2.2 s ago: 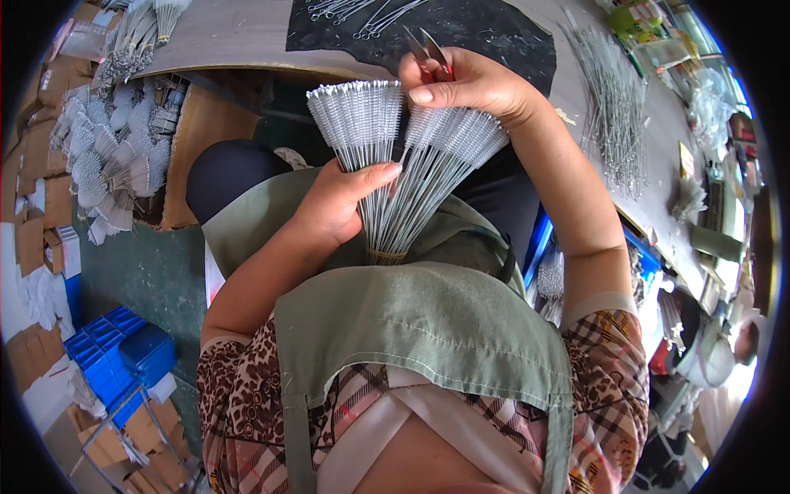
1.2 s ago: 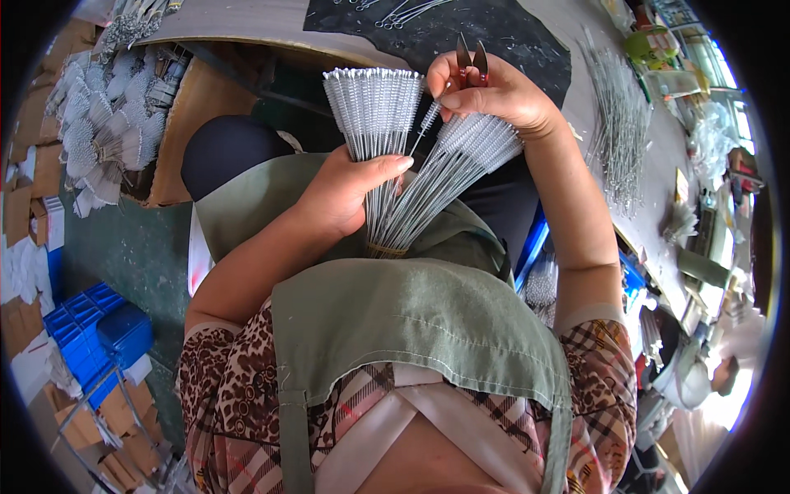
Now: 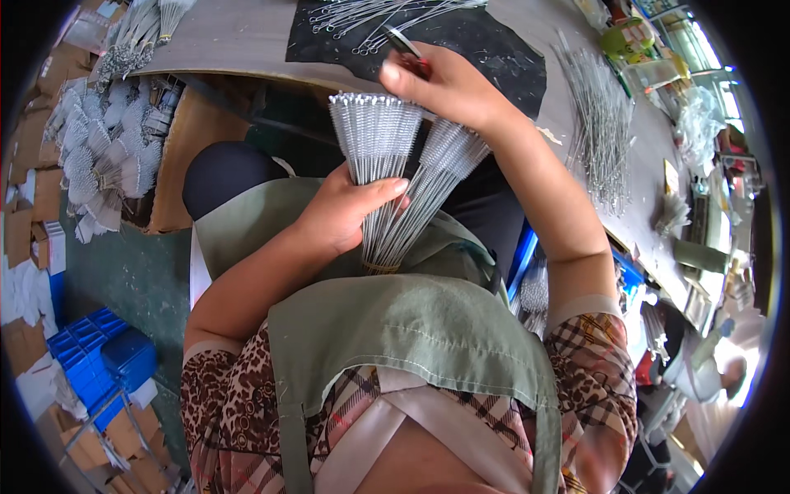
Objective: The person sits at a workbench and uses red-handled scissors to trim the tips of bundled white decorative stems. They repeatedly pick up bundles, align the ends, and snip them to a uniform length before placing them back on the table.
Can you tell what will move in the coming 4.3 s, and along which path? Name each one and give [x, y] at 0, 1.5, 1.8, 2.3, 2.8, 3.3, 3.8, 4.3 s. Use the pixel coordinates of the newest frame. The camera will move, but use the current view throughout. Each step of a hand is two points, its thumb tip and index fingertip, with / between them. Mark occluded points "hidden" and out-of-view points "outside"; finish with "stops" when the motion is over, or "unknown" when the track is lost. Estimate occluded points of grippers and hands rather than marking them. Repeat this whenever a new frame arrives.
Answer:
red-handled scissors: [410, 53] [433, 88] [439, 88] [460, 27] [441, 224] [435, 211] [435, 209] hidden
left hand: [398, 182]/[404, 164] [385, 186]/[387, 169] [385, 186]/[386, 169] [399, 191]/[401, 176] [395, 190]/[404, 174] [397, 190]/[403, 172] [395, 189]/[400, 173] [406, 185]/[408, 171]
right hand: [389, 69]/[406, 81] [411, 127]/[412, 110] [417, 122]/[420, 113] [473, 24]/[431, 51] [458, 188]/[430, 244] [452, 186]/[432, 233] [449, 186]/[431, 232] [444, 41]/[433, 57]

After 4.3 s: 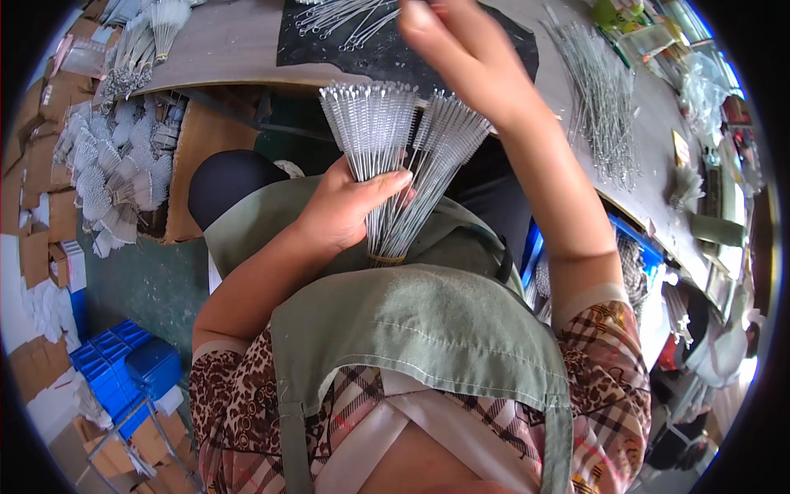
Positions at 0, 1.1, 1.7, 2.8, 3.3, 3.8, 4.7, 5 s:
bundle of white wire brushes: [395, 161] [374, 166] [374, 170] [371, 171] [382, 164] [377, 168] [381, 153] [385, 172]
red-handled scissors: hidden [409, 68] [409, 72] [404, 67] [396, 56] [400, 84] [361, 69] [347, 64]
left hand: [403, 174]/[406, 161] [376, 175]/[384, 159] [376, 178]/[382, 166] [383, 191]/[383, 169] [388, 169]/[388, 145] [372, 187]/[383, 166] [383, 168]/[388, 151] [385, 180]/[383, 149]
right hand: [415, 26]/[412, 45] [393, 115]/[403, 97] [389, 118]/[411, 104] [386, 115]/[380, 88] [390, 102]/[392, 86] [388, 118]/[378, 100] [344, 36]/[358, 35] [344, 76]/[357, 75]

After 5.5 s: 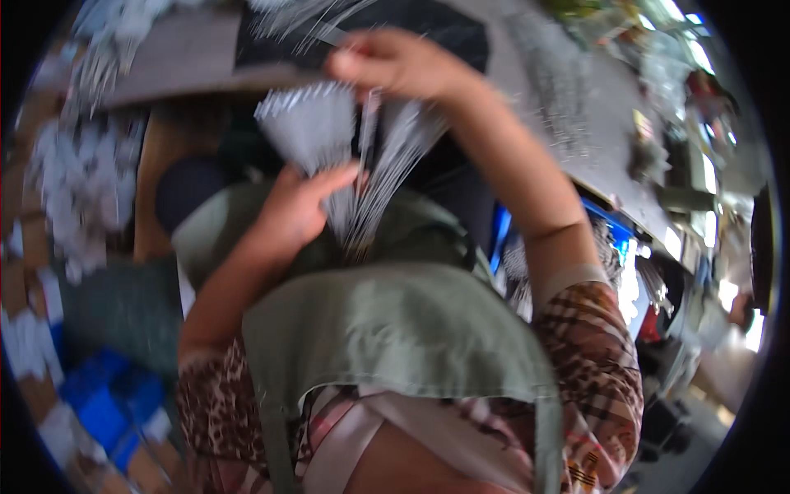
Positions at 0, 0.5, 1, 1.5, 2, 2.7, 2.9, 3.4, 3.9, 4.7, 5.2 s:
red-handled scissors: [346, 46] [353, 53] [361, 60] [370, 68] [363, 60] [373, 66] [374, 64] [369, 60] [386, 79] [412, 112] [402, 109]
left hand: [348, 169]/[354, 153] [345, 158]/[348, 148] [343, 160]/[346, 151] [351, 161]/[351, 148] [343, 156]/[346, 144] [338, 156]/[344, 149] [343, 160]/[346, 151] [342, 160]/[345, 149] [366, 166]/[369, 143] [363, 160]/[372, 134] [364, 158]/[372, 129]
right hand: [326, 70]/[338, 83] [338, 97]/[341, 75] [346, 99]/[338, 77] [350, 101]/[353, 85] [343, 96]/[344, 76] [350, 90]/[335, 72] [354, 88]/[338, 75] [351, 80]/[336, 80] [336, 44]/[335, 39] [423, 97]/[421, 134] [413, 99]/[414, 133]

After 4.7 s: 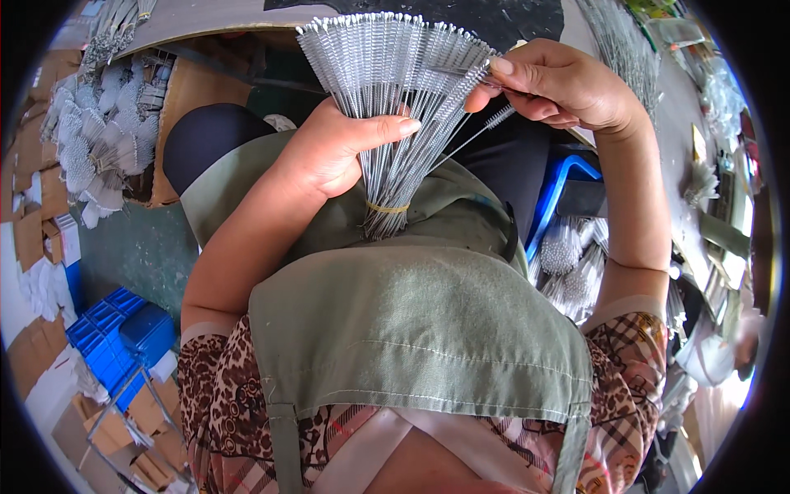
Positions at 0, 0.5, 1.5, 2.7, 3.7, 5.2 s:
bundle of white wire brushes: [395, 106] [393, 104] [394, 105] [377, 115] [381, 115] [386, 115]
red-handled scissors: [475, 77] [463, 71] [458, 72] [403, 7] [404, 10] [418, 15]
left hand: [410, 123]/[423, 94] [410, 120]/[423, 88] [409, 120]/[419, 90] [380, 119]/[387, 97] [376, 119]/[384, 104] [391, 117]/[390, 98]
right hand: [492, 62]/[480, 103] [479, 62]/[473, 101] [470, 63]/[468, 98] [398, 54]/[395, 32] [395, 46]/[392, 32] [403, 50]/[402, 33]

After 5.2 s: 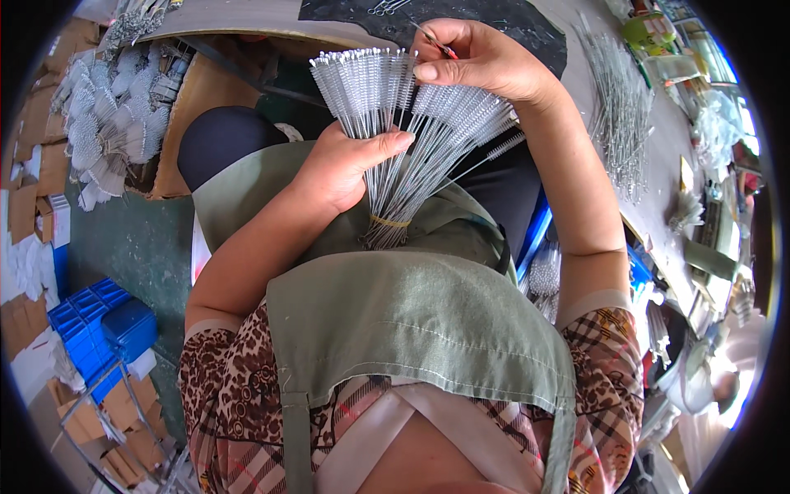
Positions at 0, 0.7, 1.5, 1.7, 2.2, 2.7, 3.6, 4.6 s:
bundle of white wire brushes: [402, 133] [402, 135] [404, 140] [405, 140] [409, 140] [414, 140] [421, 142] [421, 147]
red-handled scissors: [442, 47] [410, 26] [431, 48] [426, 47] [435, 47] [443, 47] [432, 23] [437, 45]
right hand: [425, 77]/[425, 61] [386, 62]/[400, 53] [409, 84]/[422, 72] [412, 82]/[426, 72] [429, 76]/[432, 67] [422, 75]/[428, 71] [411, 67]/[423, 62] [419, 82]/[430, 73]

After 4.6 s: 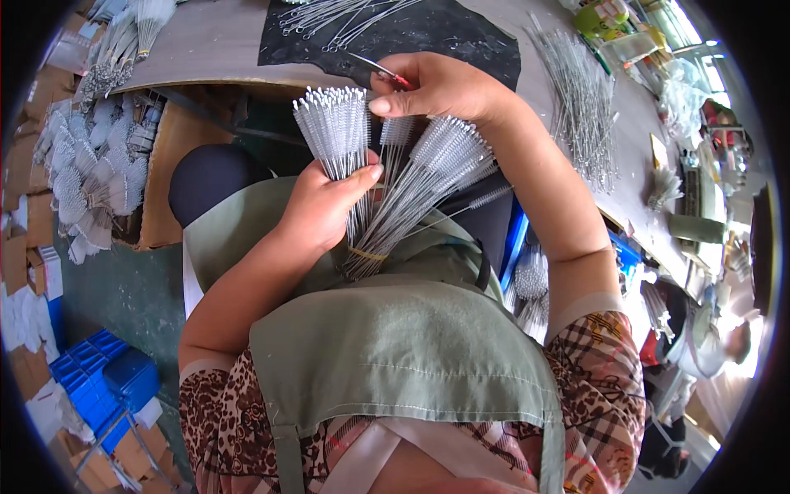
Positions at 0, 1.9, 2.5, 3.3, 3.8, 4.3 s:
red-handled scissors: [388, 74] [407, 65] [402, 67] [398, 61] [382, 57] [389, 61]
right hand: [374, 114]/[385, 103] [383, 103]/[384, 90] [387, 106]/[386, 90] [382, 76]/[386, 89] [358, 99]/[373, 86] [373, 110]/[376, 92]

